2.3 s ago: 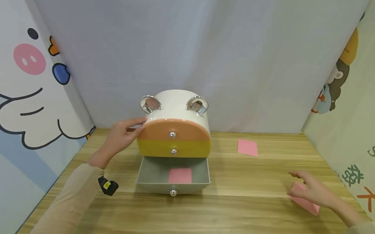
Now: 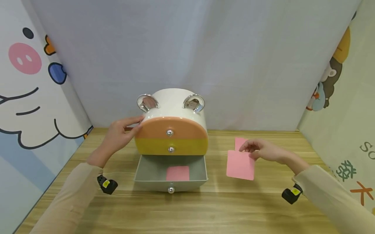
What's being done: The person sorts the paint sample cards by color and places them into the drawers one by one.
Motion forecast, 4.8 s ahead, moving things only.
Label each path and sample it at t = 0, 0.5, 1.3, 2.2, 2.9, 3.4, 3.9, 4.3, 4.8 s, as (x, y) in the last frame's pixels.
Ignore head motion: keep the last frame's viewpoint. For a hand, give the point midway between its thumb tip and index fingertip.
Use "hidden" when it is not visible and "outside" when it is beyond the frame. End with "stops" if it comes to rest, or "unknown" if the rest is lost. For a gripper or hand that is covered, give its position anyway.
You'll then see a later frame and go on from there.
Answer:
pink paint sample card: (241, 165) (206, 161) (187, 170) (177, 173) stops
pink paint sample card: (241, 144) (241, 144) (241, 144) (241, 144) (241, 144) (243, 146) (245, 153) (240, 154) (224, 162)
right hand: (240, 152) (210, 149) (191, 159) (223, 142) (243, 142) (239, 145) (243, 146) (240, 146) (224, 150)

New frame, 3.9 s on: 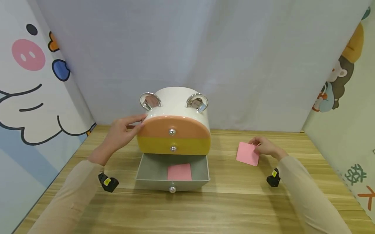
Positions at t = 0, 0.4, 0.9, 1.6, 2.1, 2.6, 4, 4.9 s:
pink paint sample card: (248, 154) (243, 154) (227, 163) (193, 164) (183, 171) (180, 173) (180, 173) (180, 165)
right hand: (246, 146) (243, 146) (226, 150) (199, 154) (187, 160) (186, 160) (173, 188) (173, 176)

